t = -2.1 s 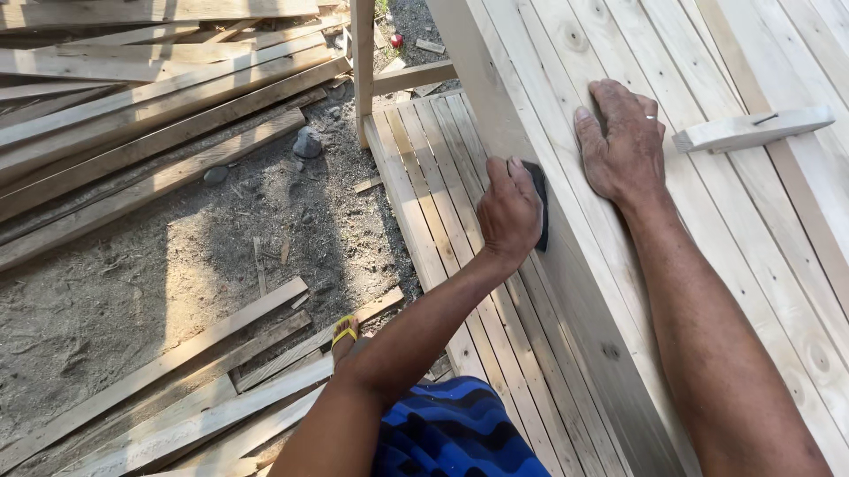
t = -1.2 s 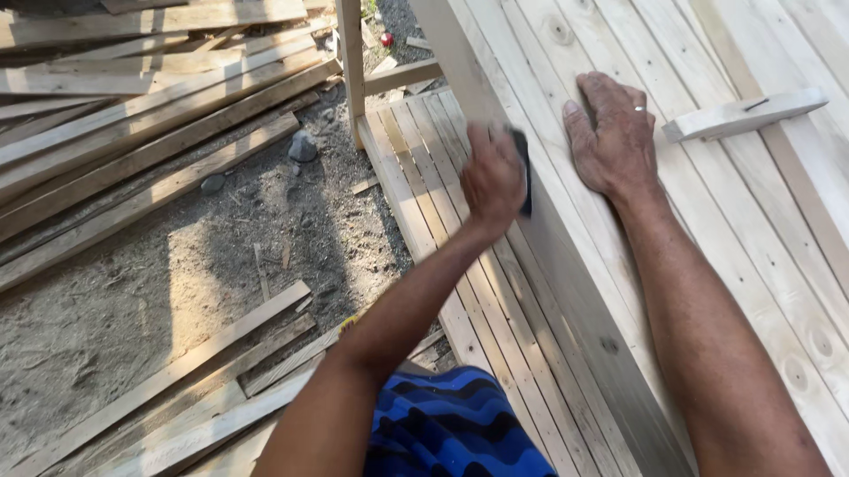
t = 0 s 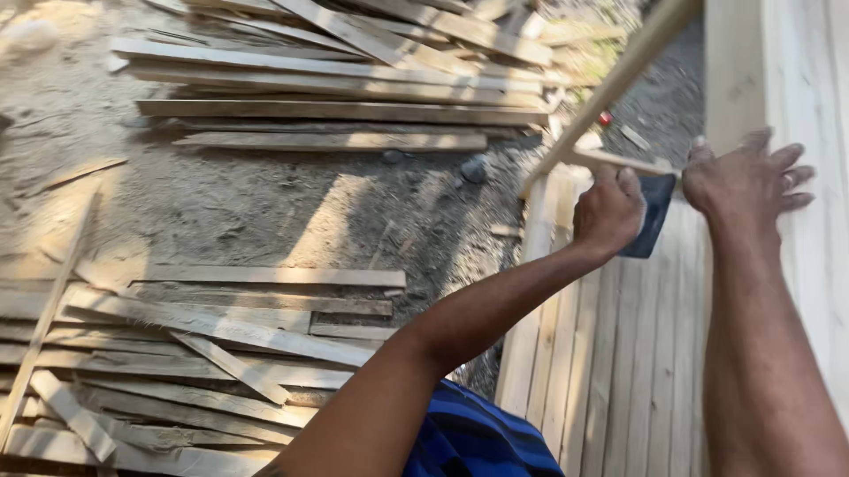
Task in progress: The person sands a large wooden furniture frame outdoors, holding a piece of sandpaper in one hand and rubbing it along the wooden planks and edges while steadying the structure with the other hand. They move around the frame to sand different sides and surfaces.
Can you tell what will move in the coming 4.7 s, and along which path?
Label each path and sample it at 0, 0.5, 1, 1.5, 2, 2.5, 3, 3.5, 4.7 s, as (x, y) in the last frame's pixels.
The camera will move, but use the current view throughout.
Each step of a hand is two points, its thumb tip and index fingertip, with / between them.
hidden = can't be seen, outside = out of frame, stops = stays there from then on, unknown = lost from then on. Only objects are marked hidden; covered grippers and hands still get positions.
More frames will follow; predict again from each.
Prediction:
black sandpaper piece: (649, 215) (388, 112) (271, 180) (141, 348) outside outside outside outside outside
left hand: (633, 164)/(621, 172) (356, 81)/(367, 102) (224, 181)/(251, 188) (98, 378)/(133, 363) outside outside outside outside outside
right hand: (697, 153)/(768, 137) (370, 62)/(384, 72) (237, 159)/(252, 150) (110, 354)/(118, 336) outside outside outside outside outside

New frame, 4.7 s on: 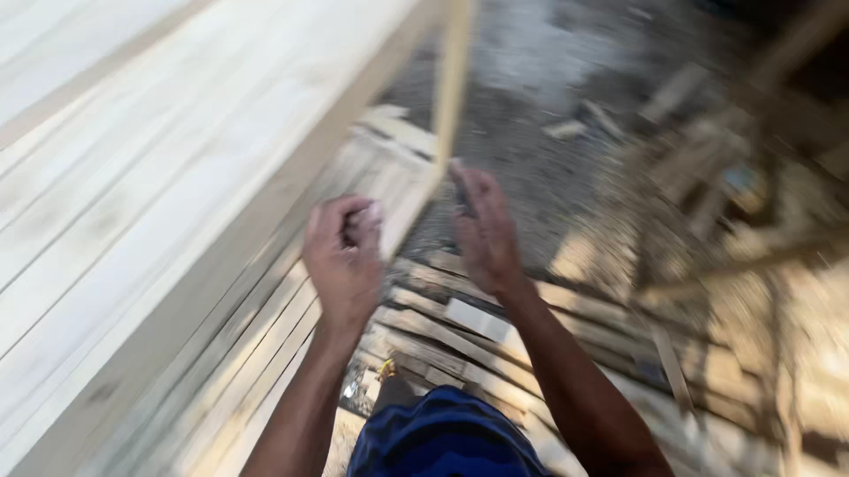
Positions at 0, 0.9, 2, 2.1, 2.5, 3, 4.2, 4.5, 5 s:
black sandpaper piece: (462, 193) (228, 234) (118, 406) (139, 386) (114, 377) (204, 320) (222, 315) (218, 320) (212, 329)
left hand: (372, 215)/(368, 211) (68, 265)/(67, 270) outside outside (69, 370)/(32, 326) (98, 344)/(74, 296) (111, 350)/(90, 305) stops
right hand: (465, 209)/(459, 170) (232, 255)/(170, 244) (140, 422)/(75, 421) (149, 396)/(92, 393) (123, 375)/(129, 325) (211, 333)/(207, 314) (215, 315)/(235, 286) (165, 350)/(211, 307) (207, 318)/(237, 282)

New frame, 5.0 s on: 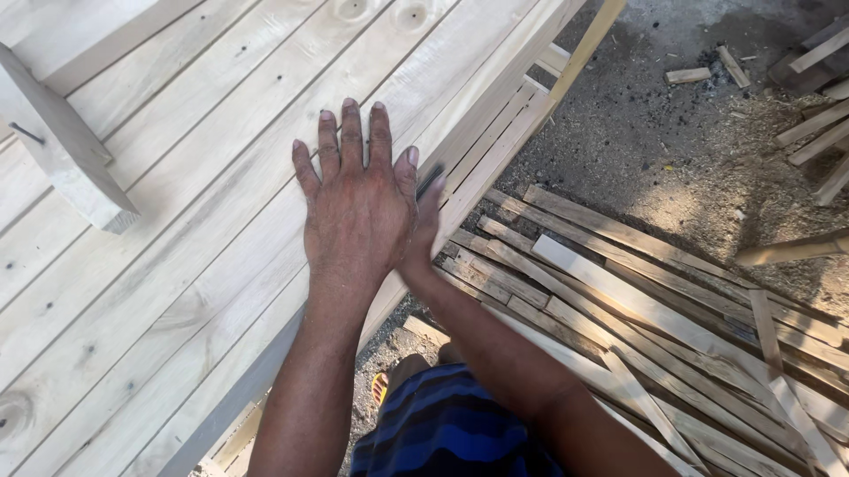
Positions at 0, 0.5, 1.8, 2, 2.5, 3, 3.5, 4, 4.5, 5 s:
black sandpaper piece: (430, 182) (475, 128) (508, 84) (447, 153) (466, 116) (485, 95) (525, 46) (530, 61) (538, 51) (484, 107)
left hand: (410, 157)/(373, 115) (453, 121)/(409, 73) (427, 115)/(394, 80) (424, 120)/(393, 81) (431, 122)/(398, 83) (431, 119)/(399, 80) (428, 122)/(396, 83) (446, 126)/(403, 83) (455, 155)/(403, 85) (458, 134)/(424, 35)
right hand: (447, 161)/(446, 143) (497, 119)/(467, 123) (518, 88)/(511, 101) (468, 130)/(466, 138) (489, 97)/(489, 101) (511, 68)/(516, 71) (533, 43)/(534, 51) (533, 58)/(531, 67) (551, 44)/(550, 53) (536, 49)/(531, 60)

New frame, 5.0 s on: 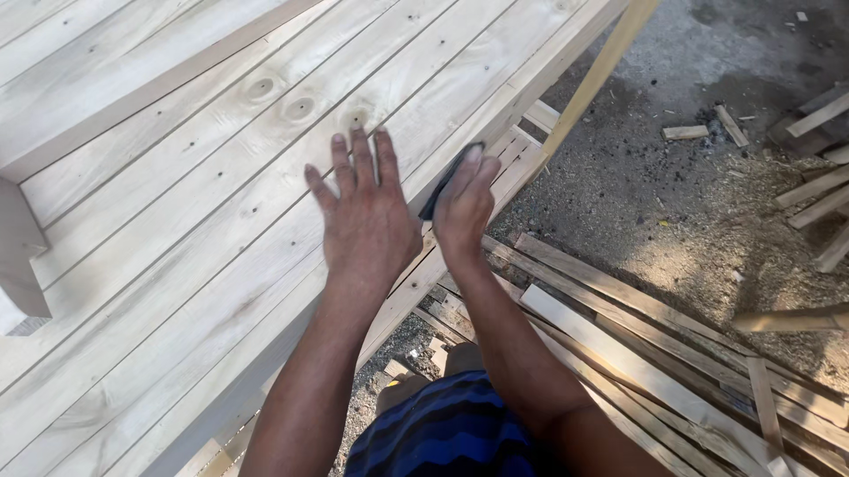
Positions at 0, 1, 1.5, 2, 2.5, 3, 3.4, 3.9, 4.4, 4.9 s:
black sandpaper piece: (447, 182) (466, 175) (495, 158) (484, 170) (518, 127) (487, 158) (473, 188) (477, 183) (496, 162) (464, 196)
left hand: (403, 219)/(369, 131) (485, 106)/(464, 54) (492, 103)/(470, 50) (491, 109)/(467, 56) (489, 107)/(465, 51) (490, 113)/(466, 56) (499, 122)/(466, 60) stops
right hand: (494, 133)/(494, 139) (501, 137)/(497, 149) (515, 140)/(502, 150) (523, 126)/(522, 132) (541, 117)/(538, 123) (517, 129)/(524, 124) (502, 154)/(503, 152) (511, 151)/(512, 151) (517, 151)/(510, 156) (496, 163)/(496, 164)

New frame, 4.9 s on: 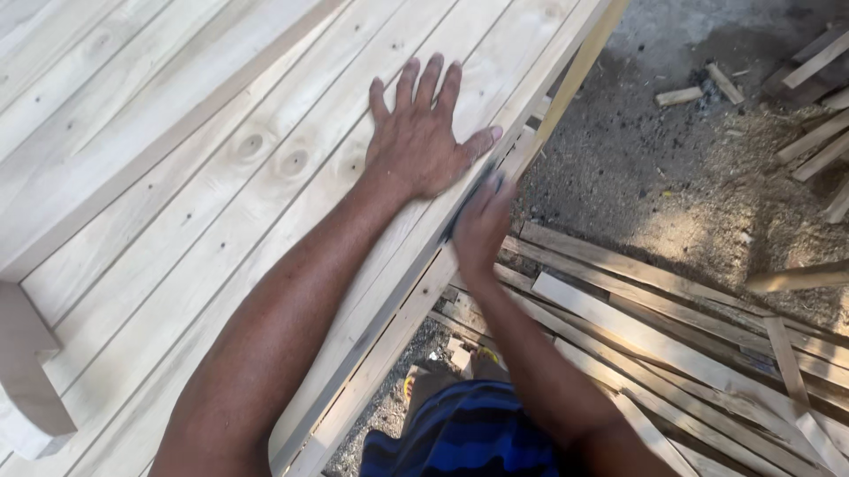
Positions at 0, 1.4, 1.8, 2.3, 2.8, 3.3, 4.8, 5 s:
black sandpaper piece: (466, 208) (495, 169) (528, 128) (553, 79) (530, 120) (488, 185) (546, 94) (526, 131)
left hand: (496, 137)/(453, 72) (495, 137)/(453, 72) (524, 94)/(483, 36) (544, 56)/(504, 1) (549, 53)/outside (551, 49)/outside stops
right hand: (495, 171)/(495, 170) (525, 133)/(516, 143) (547, 110)/(537, 117) (563, 80)/(551, 94) (555, 94)/(546, 102) (531, 127)/(522, 135) (566, 78)/(553, 95) (565, 79)/(551, 91)

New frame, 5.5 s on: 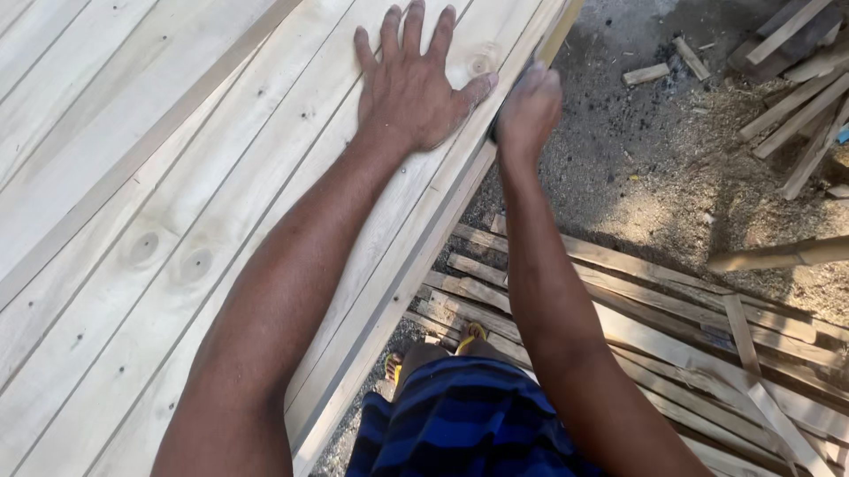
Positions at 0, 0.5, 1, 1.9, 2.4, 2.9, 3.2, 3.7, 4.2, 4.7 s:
black sandpaper piece: (505, 106) (514, 89) (473, 160) (448, 202) (469, 182) (491, 138) (452, 201) (498, 120) (497, 113) (471, 160)
right hand: (528, 87)/(516, 104) (534, 74)/(519, 91) (512, 101)/(503, 114) (492, 134)/(483, 143) (506, 121)/(494, 135) (515, 109)/(499, 127) (493, 139)/(490, 135) (528, 82)/(514, 99) (519, 102)/(504, 115) (494, 135)/(481, 146)

